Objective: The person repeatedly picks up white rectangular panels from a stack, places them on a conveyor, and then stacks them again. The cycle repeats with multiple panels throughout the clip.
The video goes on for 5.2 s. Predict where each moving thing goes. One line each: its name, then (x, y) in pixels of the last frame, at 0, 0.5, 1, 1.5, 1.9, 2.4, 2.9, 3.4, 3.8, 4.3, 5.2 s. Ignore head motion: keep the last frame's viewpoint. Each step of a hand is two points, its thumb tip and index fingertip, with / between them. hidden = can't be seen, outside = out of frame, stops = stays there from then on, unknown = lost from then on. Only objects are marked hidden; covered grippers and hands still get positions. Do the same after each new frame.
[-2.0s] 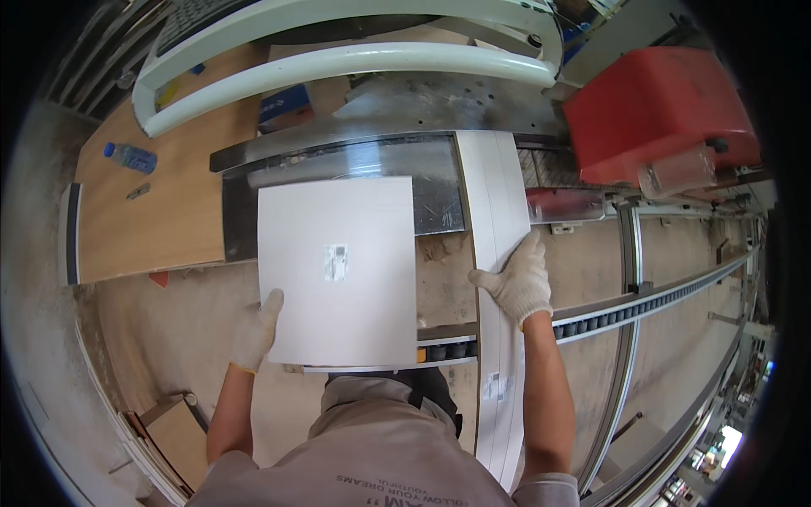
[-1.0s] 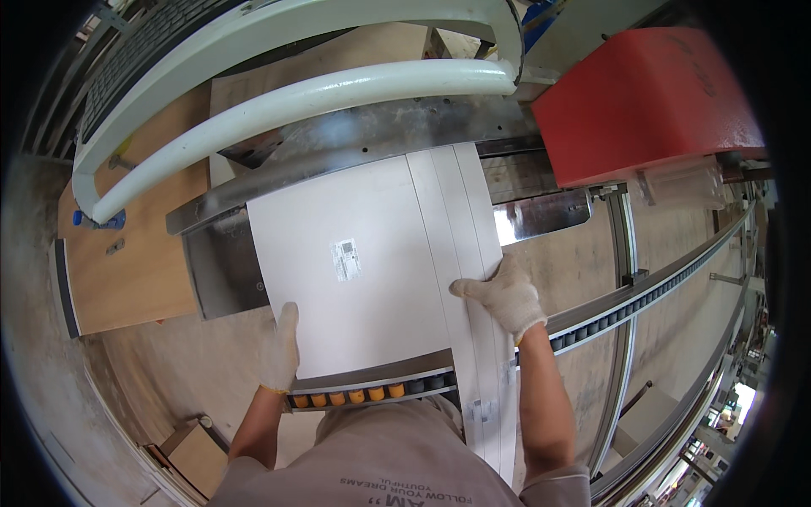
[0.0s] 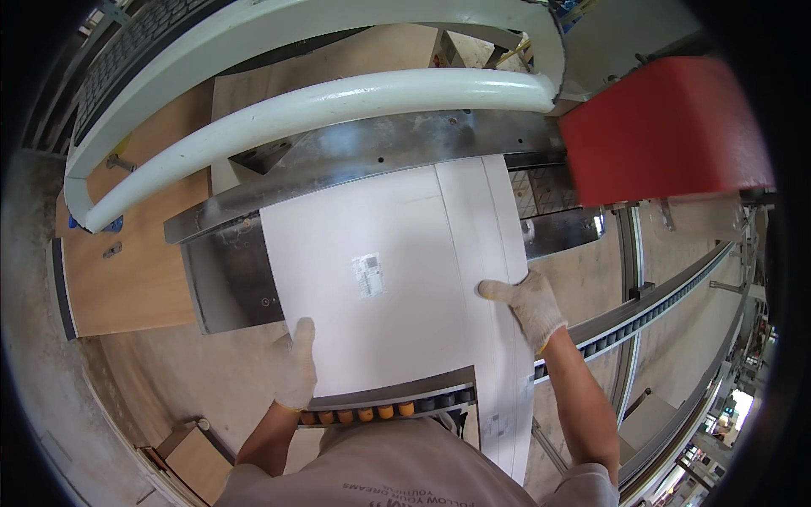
square white panel with label: (370, 279) (412, 324) (363, 265) (465, 221) (590, 212) (712, 265) (731, 290) (736, 287) (748, 274) (758, 308) hidden
bunch of long white strips: (499, 327) (515, 340) (505, 322) (548, 287) (610, 285) (677, 299) (696, 308) (710, 334) (724, 318) (706, 345) (706, 345)
left hand: (303, 317)/(319, 319) (328, 326)/(331, 314) (309, 319)/(327, 321) (373, 283)/(382, 289) (470, 269)/(469, 277) (625, 271)/(609, 274) (676, 270)/(665, 283) (698, 264)/(689, 275) (718, 256)/(709, 261) (732, 275)/(721, 279) (650, 501)/(651, 494)
right hand: (479, 285)/(489, 275) (499, 310)/(506, 293) (485, 284)/(495, 272) (530, 253)/(535, 246) (596, 250)/(594, 245) (675, 257)/(668, 251) (701, 265)/(696, 262) (711, 262)/(708, 257) (726, 255)/(722, 255) (739, 317)/(739, 315) unknown

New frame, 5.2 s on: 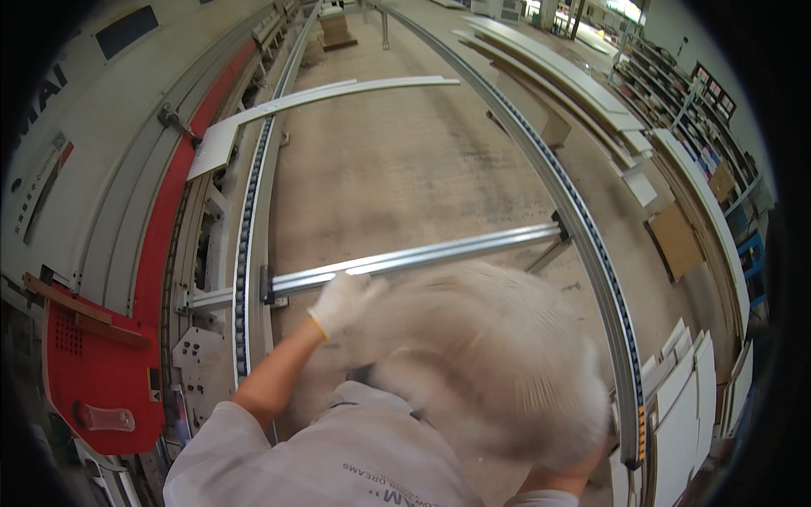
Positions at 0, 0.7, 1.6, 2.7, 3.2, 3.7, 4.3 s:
large white panel with label: (678, 431) (678, 431) (678, 431) (678, 431) (692, 467) (698, 461) (692, 472)
left hand: (384, 288)/(366, 294) (529, 314)/(528, 307) (667, 409)/(664, 404) unknown
right hand: (424, 398)/(407, 369) (499, 454)/(489, 461) outside outside outside (689, 492)/(689, 494) (680, 506)/outside

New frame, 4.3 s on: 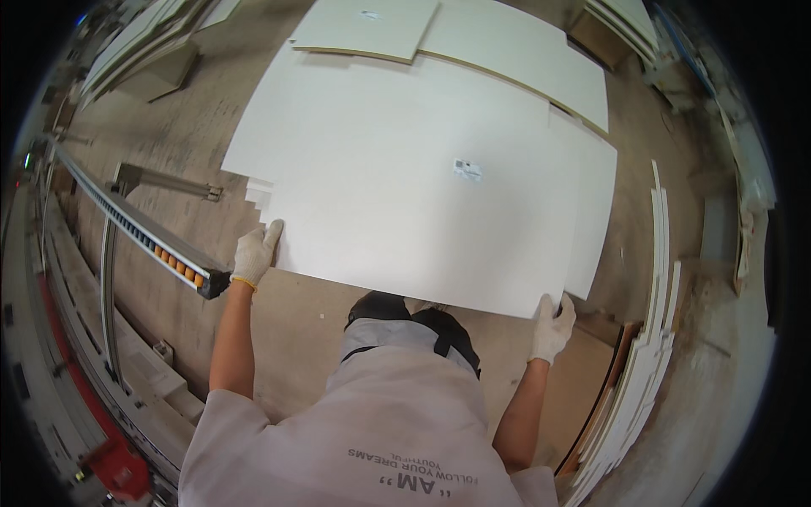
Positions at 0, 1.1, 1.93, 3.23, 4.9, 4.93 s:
large white panel with label: (424, 184) (426, 225) (349, 441) outside (137, 453) (136, 451)
left hand: (280, 221)/(267, 242) (301, 334)/(300, 348) (203, 469)/(208, 452) outside (143, 497)/(150, 494) (141, 494)/(148, 492)
right hand: (548, 298)/(566, 294) (384, 367)/(373, 360) (386, 498)/(402, 487) outside (125, 468)/(128, 465) (123, 466)/(126, 463)

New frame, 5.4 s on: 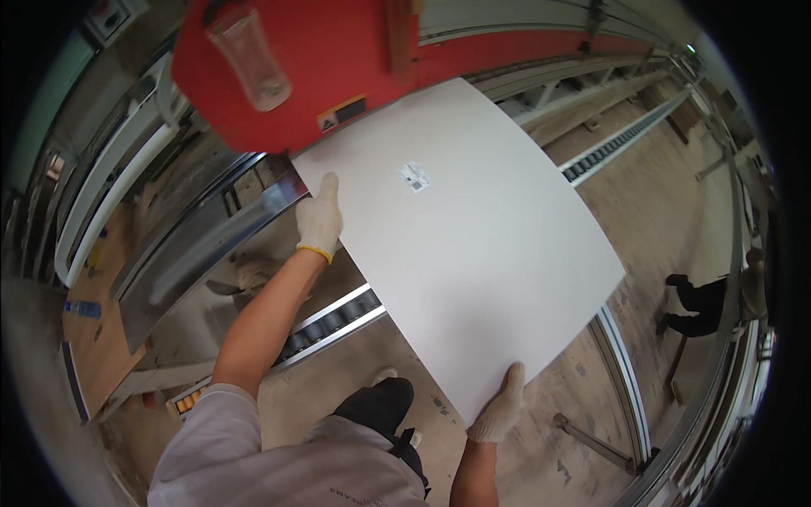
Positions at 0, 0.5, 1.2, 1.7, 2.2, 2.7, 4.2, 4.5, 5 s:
large white panel with label: (459, 241) (591, 213) (633, 76) stops
rectangular white panel with label: hidden hidden hidden hidden hidden (97, 497) (152, 178) (177, 152) (285, 109)
left hand: (333, 173)/(331, 209) (505, 148)/(480, 182) unknown
right hand: (521, 362)/(512, 350) (654, 401)/(653, 388) unknown

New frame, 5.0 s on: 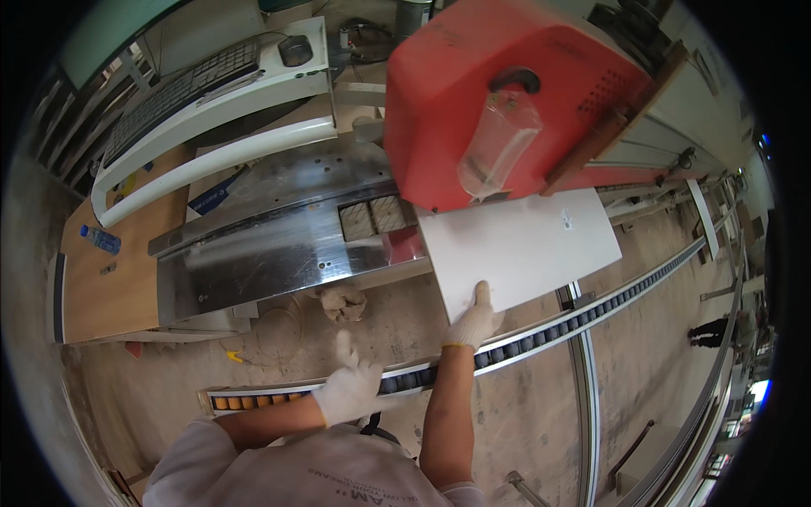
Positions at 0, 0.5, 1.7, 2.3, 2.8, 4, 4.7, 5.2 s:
rectangular white panel with label: (522, 247) (628, 313) hidden hidden hidden hidden hidden hidden
left hand: (398, 393)/(371, 375) (415, 475)/(390, 451) outside unknown
right hand: (484, 283)/(494, 282) (581, 344)/(581, 355) outside outside outside unknown

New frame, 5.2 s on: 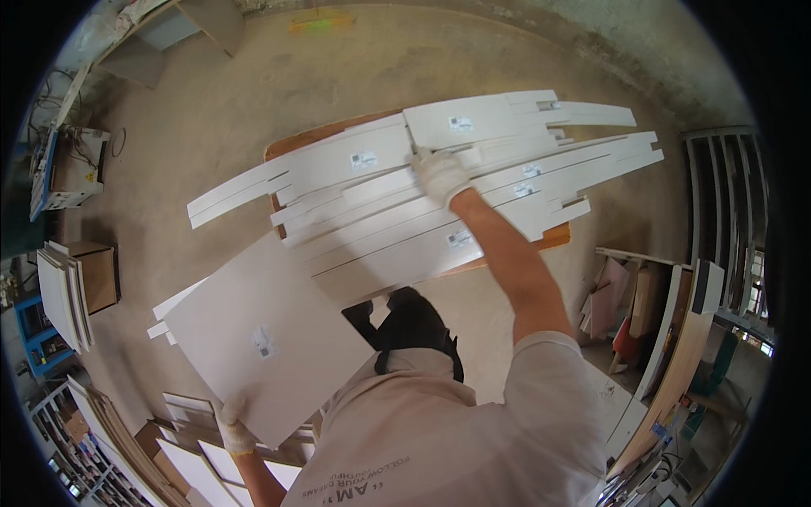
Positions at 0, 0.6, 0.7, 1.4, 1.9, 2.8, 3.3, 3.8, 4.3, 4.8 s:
small square white panel with label: (264, 340) (226, 312) (225, 316) (200, 327) (261, 324) outside outside outside outside outside
bunch of narrow white strips: (444, 250) (444, 260) (448, 261) (433, 258) (470, 311) outside outside outside outside outside
left hand: (238, 399)/(235, 375) (195, 364)/(193, 335) (192, 365)/(190, 335) (174, 371)/(172, 345) (215, 371)/(209, 335) (581, 496)/(583, 487) outside outside (583, 506)/(579, 504) (588, 503)/(582, 500)
right hand: (422, 170)/(418, 165) (461, 251)/(469, 233) (462, 254)/(492, 234) (425, 240)/(463, 270) (499, 312)/(518, 327) outside outside outside outside outside

